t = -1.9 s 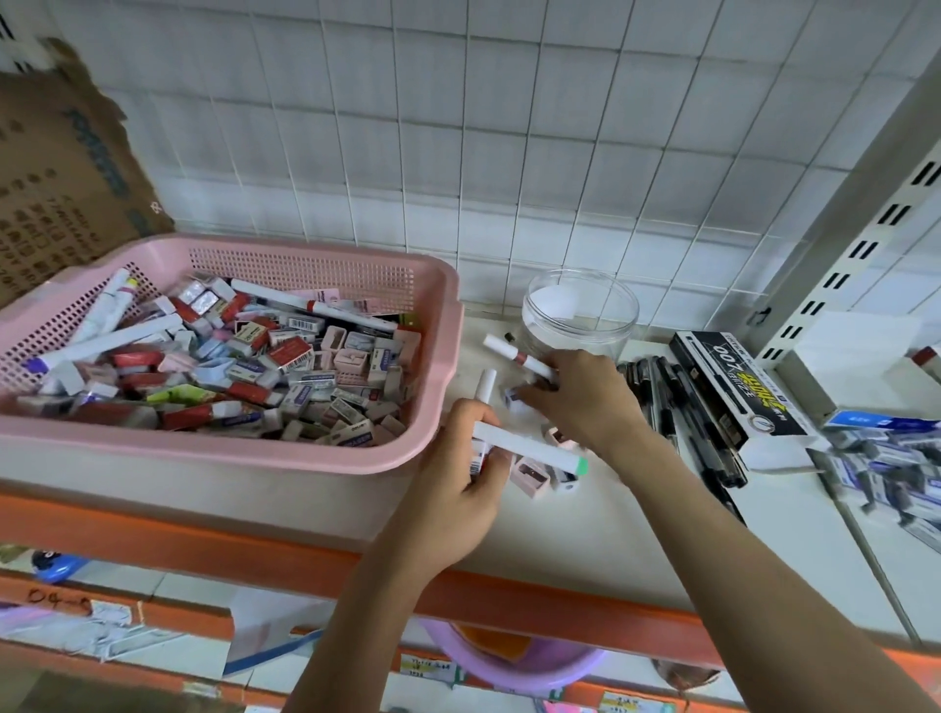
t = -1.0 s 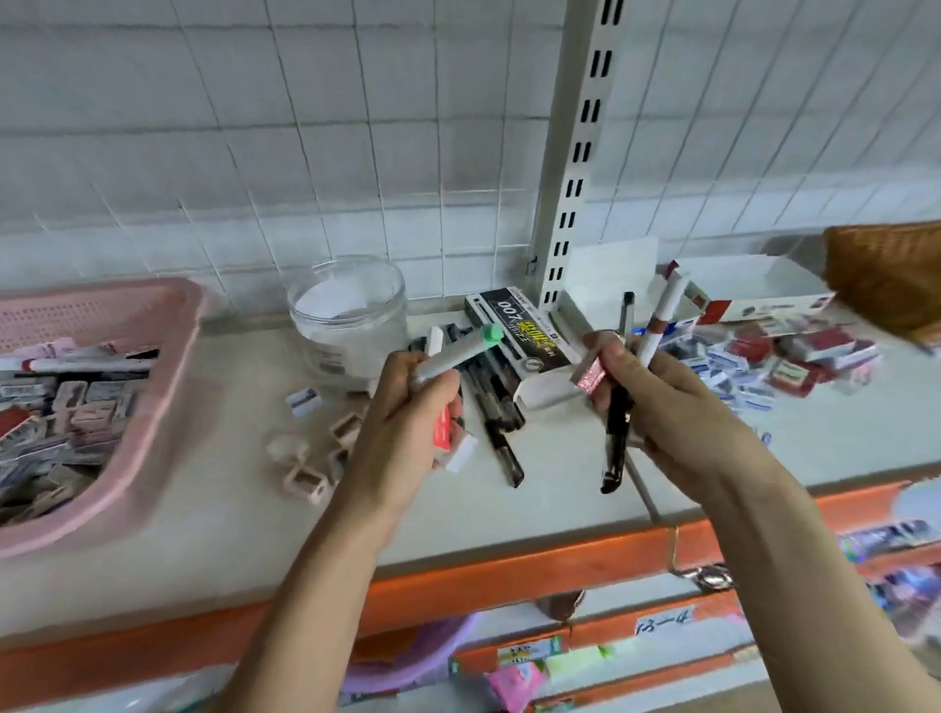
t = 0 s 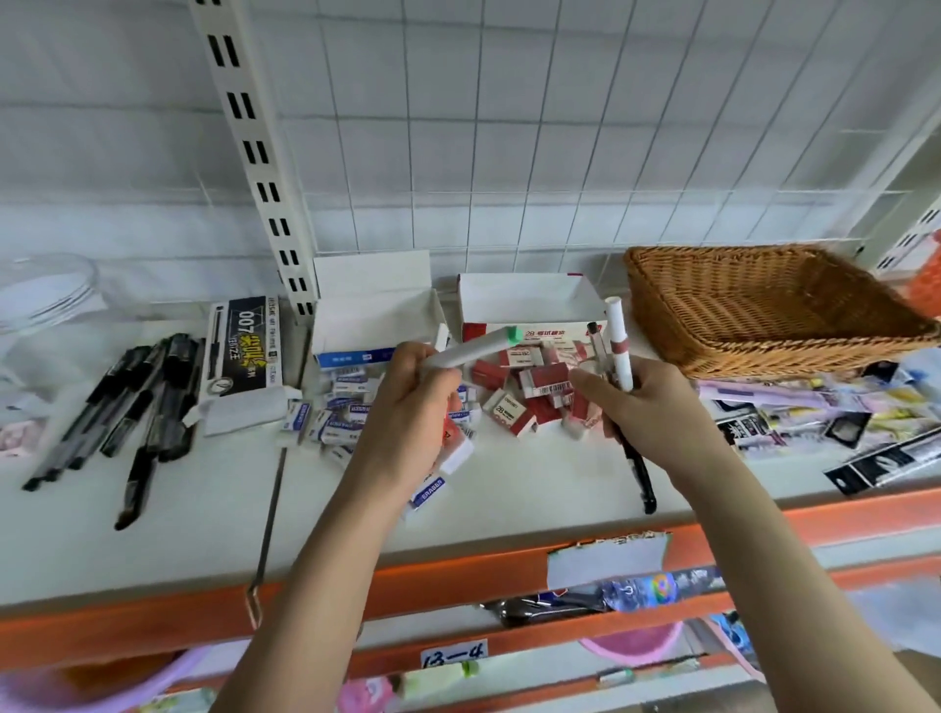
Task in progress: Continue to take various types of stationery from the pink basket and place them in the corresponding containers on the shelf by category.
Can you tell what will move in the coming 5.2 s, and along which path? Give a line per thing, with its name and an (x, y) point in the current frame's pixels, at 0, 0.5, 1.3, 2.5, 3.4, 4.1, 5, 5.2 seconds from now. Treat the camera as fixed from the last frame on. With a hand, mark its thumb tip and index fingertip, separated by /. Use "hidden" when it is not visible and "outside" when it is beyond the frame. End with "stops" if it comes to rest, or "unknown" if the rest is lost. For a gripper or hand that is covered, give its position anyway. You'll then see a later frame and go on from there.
white marker with green end: (470, 350) (550, 316) (585, 301) (368, 393) (640, 320) hidden hidden hidden
white marker: (454, 324) (524, 291) (566, 280) (308, 349) (615, 342) outside hidden hidden
white marker with brown band: (620, 353) (617, 310) (671, 326) (414, 306) (805, 303) outside hidden hidden
black gel pen: (623, 426) (652, 389) (675, 397) (424, 333) (788, 390) outside outside (909, 449)
left hand: (450, 363)/(454, 369) (550, 323)/(542, 309) (575, 299)/(569, 296) (326, 389)/(343, 385) (644, 341)/(646, 344) outside (902, 397)/(883, 398) (699, 447)/(693, 455)
right hand: (574, 367)/(599, 402) (597, 320)/(616, 355) (639, 331)/(652, 375) (409, 346)/(404, 346) (766, 330)/(760, 311) outside outside (822, 429)/(813, 400)

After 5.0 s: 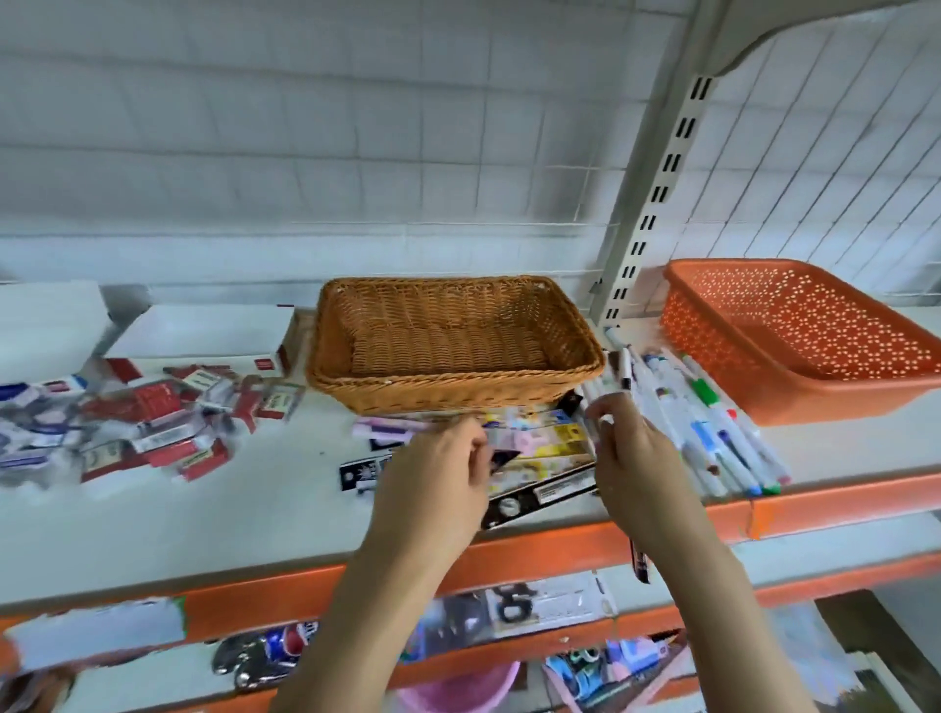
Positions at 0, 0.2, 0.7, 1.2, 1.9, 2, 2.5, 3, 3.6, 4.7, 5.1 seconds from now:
black gel pen: (631, 470) (495, 490) (80, 551) outside hidden hidden hidden hidden hidden hidden hidden
left hand: (490, 434)/(491, 435) (235, 494)/(237, 504) outside outside outside outside outside outside outside outside outside
right hand: (609, 430)/(590, 410) (383, 471)/(384, 439) outside outside outside outside outside outside outside outside outside

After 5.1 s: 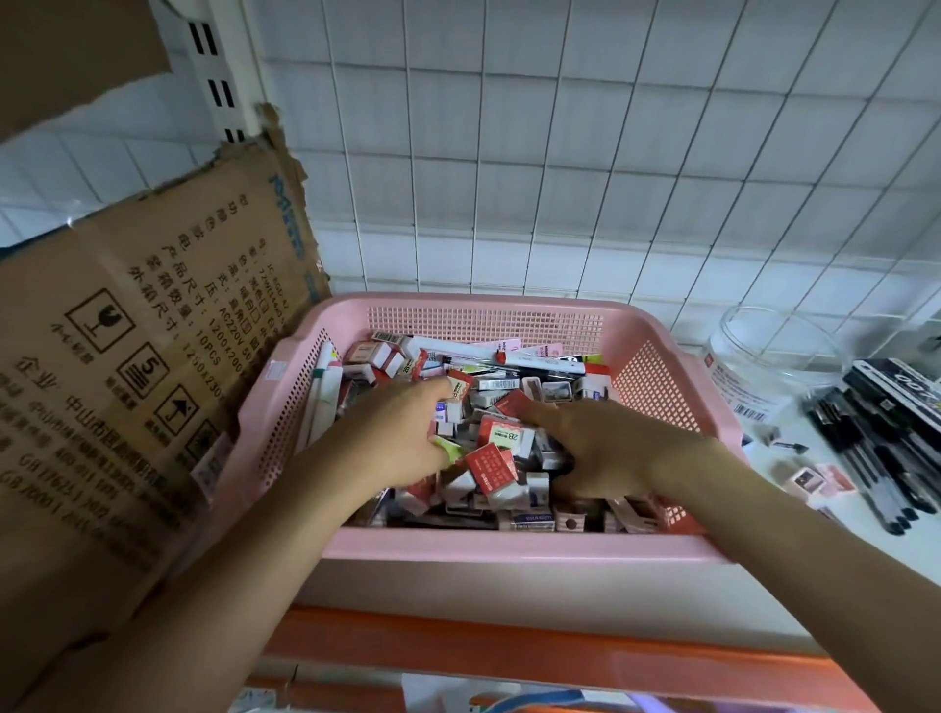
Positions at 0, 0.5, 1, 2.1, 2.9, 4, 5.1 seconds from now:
long yellow refill packet: hidden hidden hidden (489, 401) (510, 363) (507, 386) (504, 295)
yellow and pink refill packets: hidden hidden hidden (515, 370) (536, 278) (529, 299) (679, 267)
clear gel pen with black grip: hidden hidden hidden (551, 362) (590, 290) (585, 315) (745, 300)
white marker with pale end: hidden hidden hidden (643, 437) (656, 406) (651, 426) (785, 430)
pink pencil sharpener: hidden (562, 441) (584, 423) (607, 403) (640, 357) (634, 379) (774, 379)
blue and white eraser: hidden hidden hidden hidden hidden (615, 350) (764, 344)
left hand: (445, 448)/(457, 390) (446, 492)/(469, 417) (460, 433)/(444, 388) (390, 475)/(441, 401) (418, 496)/(457, 427) (424, 407)/(451, 399) (510, 330)/(507, 337)
right hand: (559, 474)/(501, 387) (555, 457)/(505, 399) (564, 437)/(530, 387) (579, 420)/(581, 358) (606, 369)/(614, 306) (603, 390)/(607, 331) (729, 383)/(750, 324)

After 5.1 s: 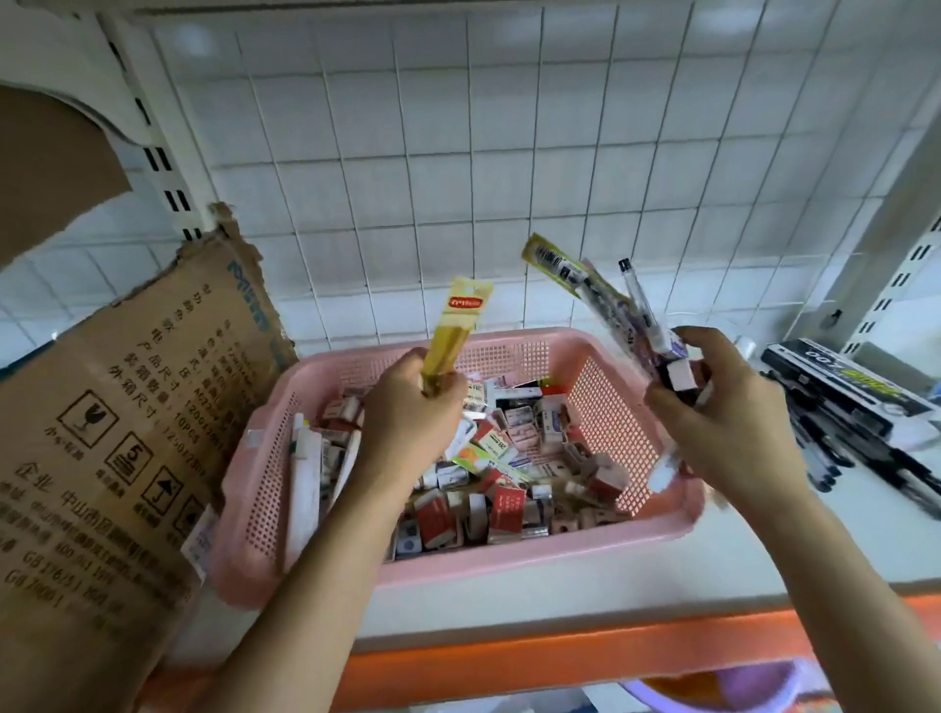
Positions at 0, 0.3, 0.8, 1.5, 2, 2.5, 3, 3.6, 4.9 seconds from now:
long yellow refill packet: (450, 338) (617, 316) (741, 370) (694, 385) (661, 358) outside outside outside outside
yellow and pink refill packets: (591, 294) (739, 323) outside (907, 388) (901, 371) outside outside outside outside
clear gel pen with black grip: (647, 313) (770, 340) outside hidden hidden outside outside outside outside
white marker with pale end: (698, 416) (850, 418) outside outside outside outside outside outside outside
pink pencil sharpener: (682, 375) (813, 400) outside outside outside outside outside outside outside
blue and white eraser: (669, 347) (730, 363) (824, 389) outside outside outside outside outside outside
red and cream 2B eraser: (472, 397) (662, 360) (799, 401) (741, 388) (736, 376) outside outside hidden outside
left hand: (460, 368)/(458, 374) (654, 334)/(641, 348) (805, 384)/(789, 385) (744, 380)/(748, 376) (733, 367)/(737, 383) outside outside outside outside
right hand: (648, 384)/(656, 332) (783, 412)/(783, 366) outside (938, 455)/(932, 417) (933, 444)/(928, 408) outside outside outside outside

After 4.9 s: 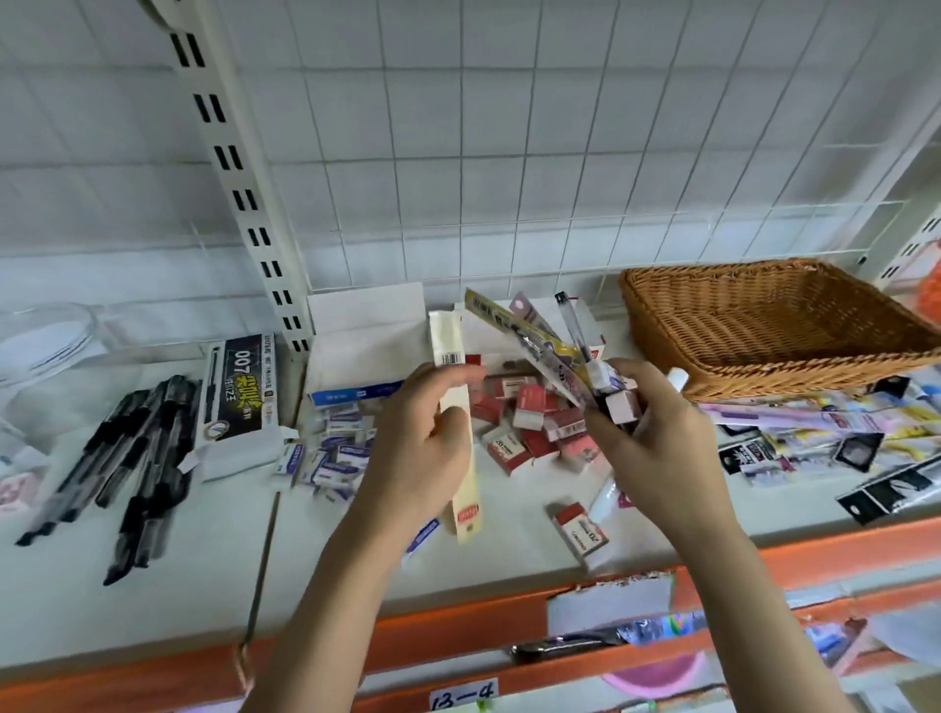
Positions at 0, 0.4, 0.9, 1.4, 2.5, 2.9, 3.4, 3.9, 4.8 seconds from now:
long yellow refill packet: (456, 426) (670, 462) (795, 465) (734, 427) (780, 432) stops
yellow and pink refill packets: (529, 341) (725, 338) (821, 370) (776, 344) (907, 415) (880, 458) stops
clear gel pen with black grip: (579, 341) (760, 339) (869, 334) (868, 327) outside (930, 348) outside outside outside
white marker with pale end: (635, 448) (838, 435) outside (933, 404) outside outside outside outside outside
pink pencil sharpener: (622, 407) (819, 398) (923, 391) (912, 379) outside outside outside outside hidden
blue and white eraser: (604, 378) (782, 372) (877, 360) (874, 344) outside (934, 365) outside outside outside
white barcoded refill packet: hidden hidden hidden (853, 319) (934, 325) (917, 355) outside outside outside
left hand: (451, 406)/(493, 372) (730, 295)/(707, 368) (805, 323)/(778, 346) (752, 307)/(772, 337) (907, 427)/(878, 417) (851, 380)/(853, 384) outside outside outside
right hand: (587, 412)/(590, 374) (764, 401)/(774, 373) (884, 401)/(880, 366) (878, 385)/(897, 366) outside (932, 404)/outside outside outside outside

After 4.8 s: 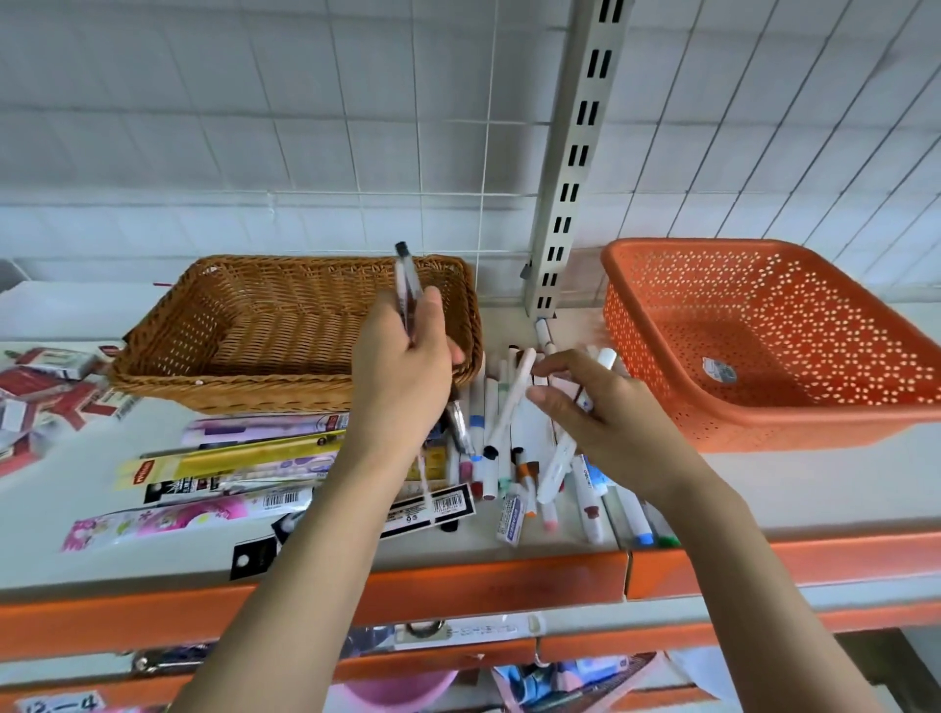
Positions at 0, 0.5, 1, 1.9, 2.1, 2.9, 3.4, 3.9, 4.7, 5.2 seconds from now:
clear gel pen with black grip: (426, 338) (485, 372) (493, 424) (521, 364) (530, 375) (67, 380) outside outside outside outside
pink pencil sharpener: hidden hidden hidden hidden hidden (100, 401) outside outside outside outside
blue and white eraser: (512, 516) (512, 516) (512, 516) hidden hidden (251, 397) outside outside outside hidden
white barcoded refill packet: (418, 441) hidden hidden hidden hidden (55, 391) outside outside outside outside
left hand: (429, 282)/(444, 308) (514, 392)/(481, 404) (546, 457)/(486, 468) (527, 387)/(513, 389) (544, 389)/(514, 385) (108, 389)/(97, 431) outside outside outside outside
right hand: (526, 389)/(529, 371) (564, 379)/(517, 349) (609, 373)/(549, 348) (546, 409)/(566, 383) (551, 412)/(572, 396) (262, 393)/(277, 364) outside outside outside outside

